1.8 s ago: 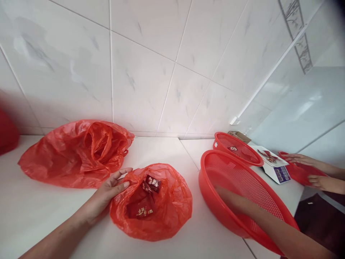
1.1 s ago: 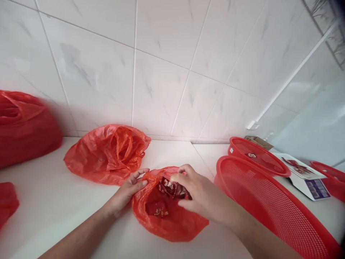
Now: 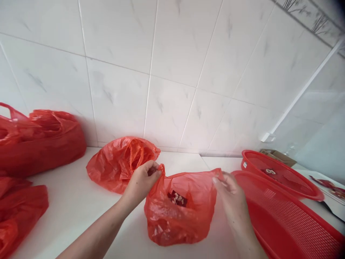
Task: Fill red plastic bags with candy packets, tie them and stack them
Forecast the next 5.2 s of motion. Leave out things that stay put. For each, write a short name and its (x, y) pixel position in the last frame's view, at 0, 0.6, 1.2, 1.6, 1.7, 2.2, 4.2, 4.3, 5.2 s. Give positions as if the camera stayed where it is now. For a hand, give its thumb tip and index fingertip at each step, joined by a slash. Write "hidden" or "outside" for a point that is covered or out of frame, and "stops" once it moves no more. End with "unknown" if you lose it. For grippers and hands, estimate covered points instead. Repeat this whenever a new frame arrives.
red plastic bag: (181, 207) (178, 190) (186, 200) (179, 203) (178, 202) (181, 203) (173, 205) (173, 208) (178, 211)
left hand: (162, 170)/(158, 176) (168, 153)/(163, 164) (187, 190)/(192, 179) (175, 173)/(177, 177) (175, 173)/(176, 178) (174, 180)/(178, 185) unknown
right hand: (213, 178)/(212, 178) (224, 160)/(208, 163) (188, 168)/(184, 182) (198, 171)/(181, 174) (190, 180)/(180, 178) (190, 171)/(182, 169) (170, 193)/(170, 195) (172, 194)/(170, 190) (176, 183)/(174, 184)

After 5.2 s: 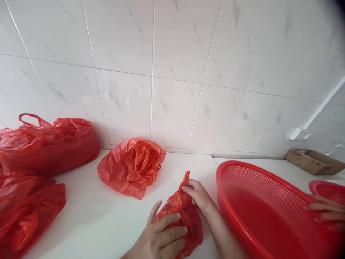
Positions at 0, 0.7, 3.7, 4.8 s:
red bag of spare plastic bags: (132, 167) (132, 167) (128, 166) (121, 164)
red plastic colander basket: (280, 212) (280, 212) hidden (252, 201)
left hand: (187, 248)/(185, 245) (175, 228)/(180, 216) (145, 176)/(145, 168) (134, 171)/(134, 165)
right hand: (181, 187)/(179, 188) (188, 180)/(183, 185) unknown

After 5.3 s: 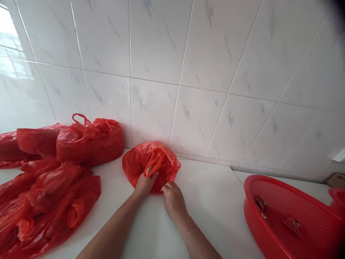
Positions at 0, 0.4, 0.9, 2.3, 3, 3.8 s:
red plastic bag: (157, 183) (199, 212) (204, 227) (201, 207) (203, 218) (196, 226)
red bag of spare plastic bags: (151, 165) (143, 159) (144, 165) stops
left hand: (155, 171)/(157, 165) (154, 167)/(153, 160) (206, 243)/(203, 225) (167, 192)/(171, 177) (187, 192)/(185, 196) (187, 213)/(203, 212)
right hand: (166, 193)/(159, 194) (215, 205)/(213, 210) (224, 206)/(217, 211) (230, 207)/(228, 208) (206, 219)/(204, 203) outside/(196, 218)

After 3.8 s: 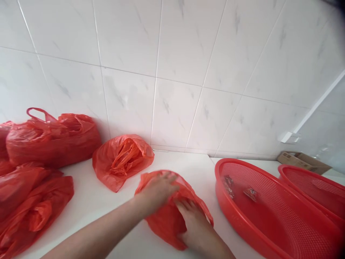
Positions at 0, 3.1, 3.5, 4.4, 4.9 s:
left hand: (164, 199)/(178, 195) (154, 193)/(152, 178) stops
right hand: (185, 239)/(174, 202) (204, 168)/(202, 166) (225, 194)/(221, 200) unknown

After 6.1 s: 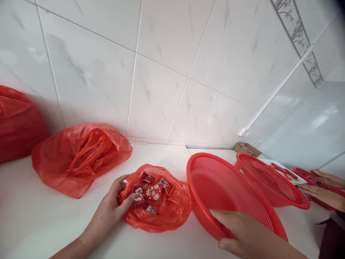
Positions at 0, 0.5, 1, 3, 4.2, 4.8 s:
red plastic bag: (156, 199) (158, 200) (170, 188) (167, 191) (166, 208) (163, 206)
red plastic colander basket: (234, 201) (253, 161) stops
left hand: (134, 191)/(131, 177) (133, 191)/(129, 177) (152, 139)/(154, 137) (165, 188)/(165, 172) unknown
right hand: (226, 240)/(208, 216) (194, 194)/(196, 182) (198, 169)/(198, 175) (178, 179)/(174, 175) (170, 182)/(169, 196) (176, 179)/(160, 175)

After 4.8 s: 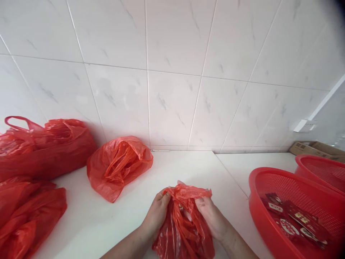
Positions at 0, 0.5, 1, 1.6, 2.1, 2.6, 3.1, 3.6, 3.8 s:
red plastic bag: (183, 224) (184, 228) (188, 237) (189, 233) (201, 231) (196, 228) (204, 219) (209, 227) (214, 228)
left hand: (175, 189)/(179, 196) (173, 187)/(179, 200) (186, 199)/(195, 202) (183, 199)/(193, 199) (189, 233)/(197, 216) (194, 221)/(201, 198) (199, 232)/(211, 214) outside (214, 250)/(220, 216)
right hand: (196, 193)/(179, 186) (197, 200)/(180, 195) (185, 203)/(183, 199) (196, 192)/(190, 193) (213, 182)/(208, 177) (192, 214)/(191, 209) (206, 201)/(199, 186) (208, 189)/(205, 187) (212, 185)/(209, 178)

